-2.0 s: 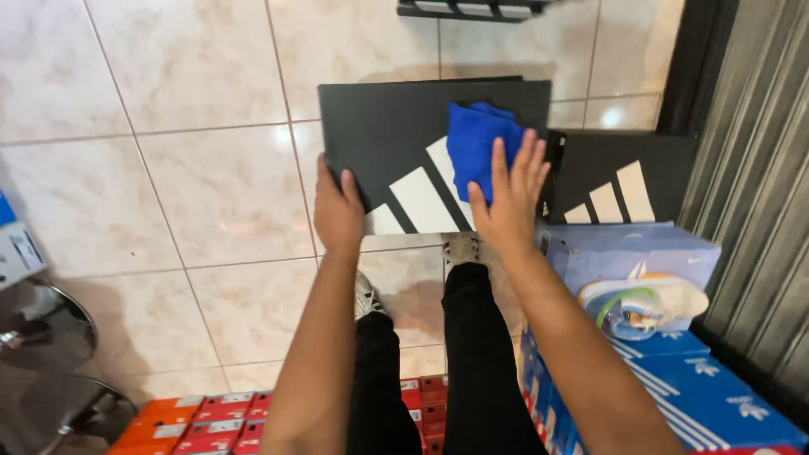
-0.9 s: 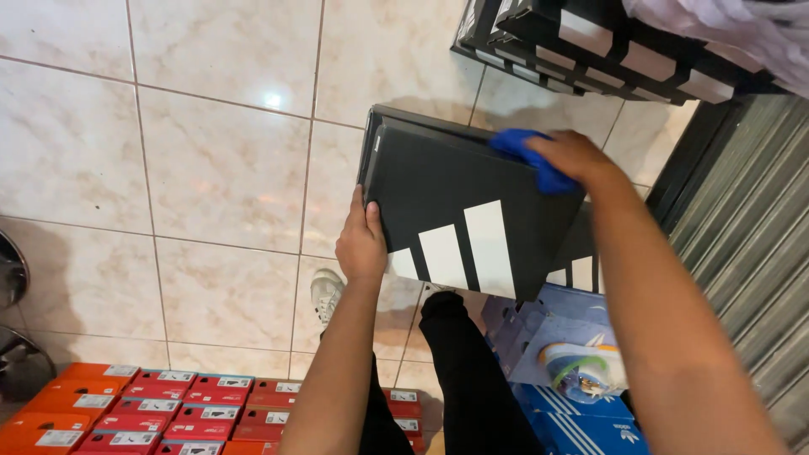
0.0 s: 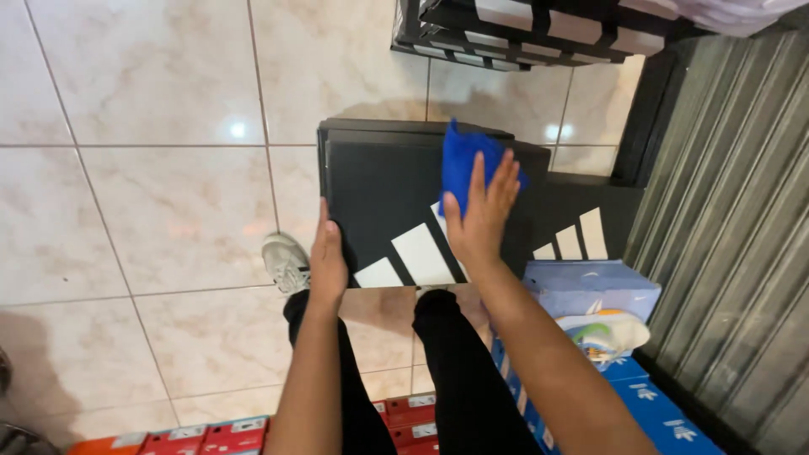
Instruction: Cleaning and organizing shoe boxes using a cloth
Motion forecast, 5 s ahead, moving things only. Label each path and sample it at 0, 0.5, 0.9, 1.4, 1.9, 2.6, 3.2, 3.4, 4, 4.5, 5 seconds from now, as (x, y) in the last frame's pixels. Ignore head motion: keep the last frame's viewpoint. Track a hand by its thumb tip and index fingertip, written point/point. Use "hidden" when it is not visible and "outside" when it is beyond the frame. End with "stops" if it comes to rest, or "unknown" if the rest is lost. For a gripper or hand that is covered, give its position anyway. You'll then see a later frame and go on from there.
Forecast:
blue cleaning cloth: (474, 164) (515, 182) (469, 224) (446, 237) (529, 208) (426, 296) (287, 339) (341, 338) (328, 213) (328, 293) (377, 192)
black Adidas shoe box: (430, 212) (450, 209) (444, 206) (445, 198) (444, 206) (446, 214) (433, 227) (433, 227) (442, 225) (446, 229) (503, 208)
left hand: (328, 220)/(326, 195) (333, 218)/(327, 195) (340, 211)/(332, 191) (340, 207)/(330, 199) (341, 205)/(333, 205) (353, 214)/(337, 208) (336, 262)/(305, 235) (337, 363)/(296, 312) (335, 212)/(329, 208) (334, 283)/(335, 297) (390, 211)/(353, 177)
right hand: (442, 200)/(473, 158) (477, 204)/(516, 175) (445, 248)/(464, 213) (437, 265)/(445, 229) (540, 202)/(528, 205) (461, 278)/(432, 268) (348, 315)/(343, 308) (354, 336)/(345, 322) (488, 242)/(537, 218) (494, 239)/(532, 223) (654, 181)/(633, 134)

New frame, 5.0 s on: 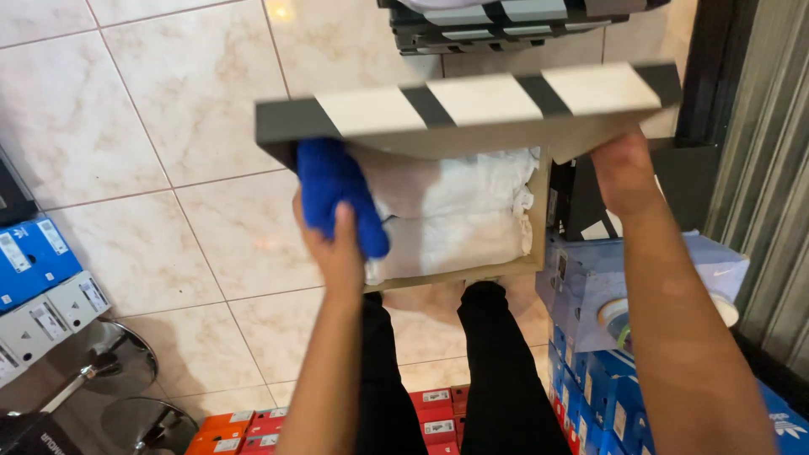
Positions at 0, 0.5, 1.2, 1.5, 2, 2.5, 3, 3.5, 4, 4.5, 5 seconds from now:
blue cleaning cloth: (338, 193) (539, 60) (331, 47) (557, 94) (555, 73) (362, 127) (331, 317) (372, 306) (588, 280) (588, 261) (589, 260)
black Adidas shoe box: (449, 196) (452, 161) (449, 152) (439, 158) (434, 149) (456, 162) (426, 216) (442, 205) (685, 213) (674, 196) (681, 193)
left hand: (348, 209)/(318, 182) (517, 87)/(545, 53) (391, 70)/(337, 43) (553, 112)/(571, 83) (538, 104)/(547, 77) (378, 170)/(370, 134) (327, 279)/(303, 253) (365, 242)/(353, 239) (580, 231)/(559, 224) (587, 216)/(564, 210) (594, 217)/(570, 205)
right hand: (617, 150)/(598, 103) (573, 118)/(584, 89) (571, 126)/(579, 102) (569, 123)/(578, 98) (575, 120)/(583, 92) (591, 150)/(608, 121) (499, 214)/(521, 190) (518, 201)/(536, 182) (757, 209)/(762, 194) (736, 194)/(775, 174) (741, 195)/(782, 179)

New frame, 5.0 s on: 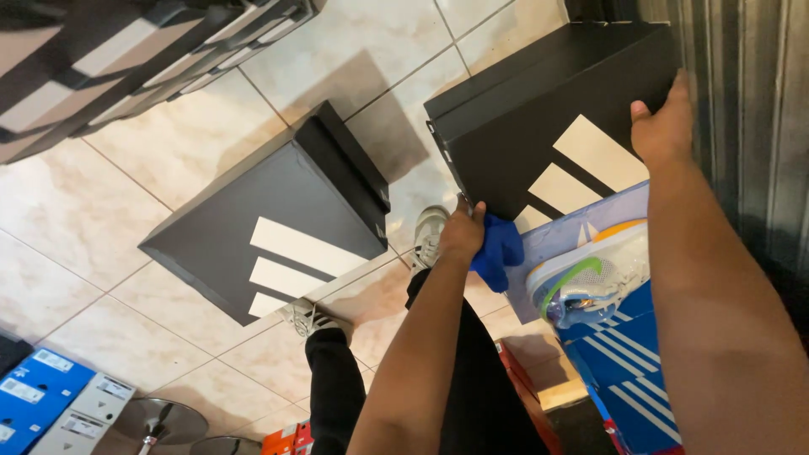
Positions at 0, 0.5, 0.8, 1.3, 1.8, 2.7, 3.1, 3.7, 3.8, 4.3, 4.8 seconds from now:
blue cleaning cloth: (497, 250) (348, 301) (271, 264) (259, 225) (182, 209) (272, 158) (286, 214) (294, 204) (268, 153) (311, 151) (359, 205)
black Adidas shoe box: (565, 139) (520, 170) stops
black Adidas shoe box: (265, 231) (265, 231) (265, 231) (289, 237) (284, 227) (275, 229) (274, 227) (268, 221) (264, 220) (256, 212) (255, 211)
left hand: (480, 205)/(462, 195) (310, 293)/(332, 275) (221, 299)/(219, 272) (175, 288)/(152, 271) (162, 279)/(135, 265) (152, 276)/(140, 253) (148, 277)/(136, 253) (147, 273)/(137, 248) (147, 271)/(137, 247) (157, 262)/(132, 248) (156, 259)/(134, 246)
right hand: (641, 110)/(683, 71) (356, 331)/(363, 257) (288, 284)/(281, 245) (265, 268)/(225, 250) (144, 224)/(177, 197) (268, 190)/(244, 157) (286, 255)/(261, 232) (295, 239)/(257, 217) (267, 194)/(234, 158) (276, 183)/(276, 131) (341, 198)/(363, 177)

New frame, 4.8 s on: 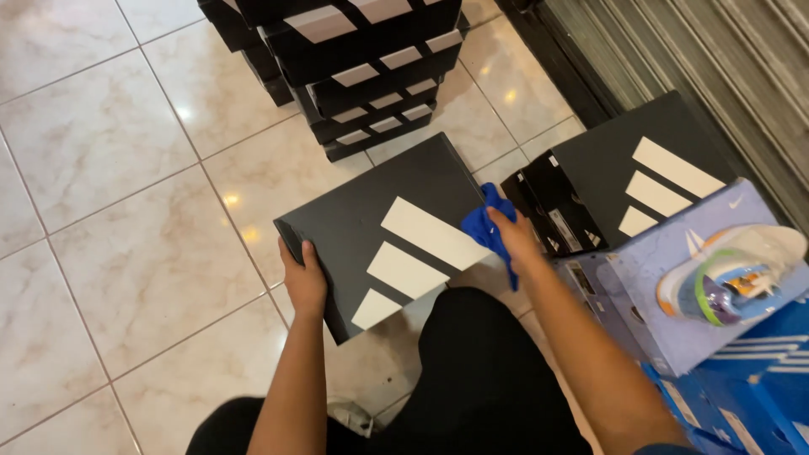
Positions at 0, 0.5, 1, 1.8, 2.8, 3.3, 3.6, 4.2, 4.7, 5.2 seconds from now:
blue cleaning cloth: (490, 227) (392, 308) (359, 333) (290, 268) (318, 264) (323, 303) (237, 262) (305, 212) (428, 134) (319, 88)
black Adidas shoe box: (386, 238) (398, 240) (401, 231) (400, 238) (394, 245) (393, 226) (388, 241) (396, 184) (381, 198) (367, 193)
left hand: (307, 240)/(282, 236) (314, 244)/(288, 239) (314, 246)/(288, 240) (310, 273)/(284, 263) (288, 232)/(292, 251) (321, 274)/(309, 280) (233, 226)/(232, 236) (295, 267)/(289, 187) (211, 171)/(217, 120) (160, 133)/(185, 111)
right hand: (485, 209)/(493, 209) (410, 277)/(398, 279) (352, 309)/(347, 317) (415, 235)/(431, 214) (439, 212)/(476, 190) (447, 196)/(468, 178) (507, 72)/(486, 73) (343, 295)/(357, 180) (403, 137)/(422, 113) (318, 137)/(327, 60)

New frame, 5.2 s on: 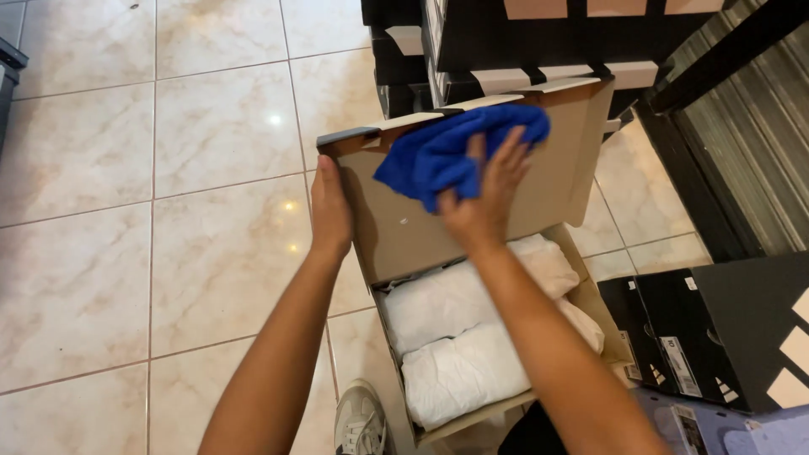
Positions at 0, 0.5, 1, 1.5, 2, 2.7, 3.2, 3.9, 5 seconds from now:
blue cleaning cloth: (455, 152) (541, 140) (544, 156) (539, 166) (534, 155) (475, 160) outside (563, 323) outside
black Adidas shoe box: (474, 259) (462, 253) (467, 258) (463, 257) (465, 253) (471, 258) (484, 329) (460, 333) (709, 418)
left hand: (320, 159)/(336, 144) (310, 162)/(328, 146) (314, 164)/(331, 150) (310, 168)/(332, 153) (313, 179)/(328, 157) (319, 196)/(341, 176) (388, 389)/(407, 331) (381, 311)/(384, 308) (723, 301)/(652, 287)
right hand: (436, 193)/(473, 131) (501, 165)/(543, 125) (484, 179)/(514, 142) (478, 181)/(524, 147) (475, 179)/(510, 138) (430, 191)/(457, 150) outside/(769, 420) (576, 285)/(580, 279) outside

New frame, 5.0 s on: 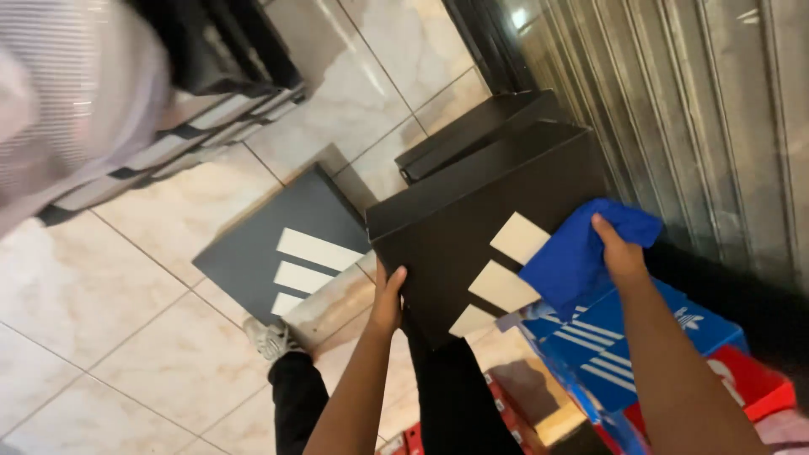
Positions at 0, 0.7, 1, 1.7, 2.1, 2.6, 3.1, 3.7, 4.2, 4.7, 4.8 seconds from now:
blue cleaning cloth: (584, 253) (622, 192) (627, 186) (394, 297) (261, 279) (218, 294) (199, 286) (234, 267) (278, 248) (321, 254) (295, 226)
black Adidas shoe box: (487, 234) (523, 212) (532, 205) (580, 182) stops
left hand: (408, 261)/(380, 238) (459, 232)/(437, 209) (462, 227)/(440, 205) (296, 357)/(293, 348) (211, 337)/(195, 327) (213, 335)/(196, 323) (213, 330)/(201, 319) (210, 334)/(193, 321) (203, 338)/(193, 322) (212, 334)/(189, 323) (210, 334)/(187, 323)
right hand: (587, 211)/(605, 218) (628, 159)/(626, 163) (637, 153)/(648, 135) (394, 299)/(400, 276) (277, 312)/(259, 275) (228, 317)/(194, 297) (177, 286)/(210, 260) (229, 265)/(228, 246) (279, 271)/(254, 244) (321, 269)/(301, 239) (293, 245)/(277, 216)

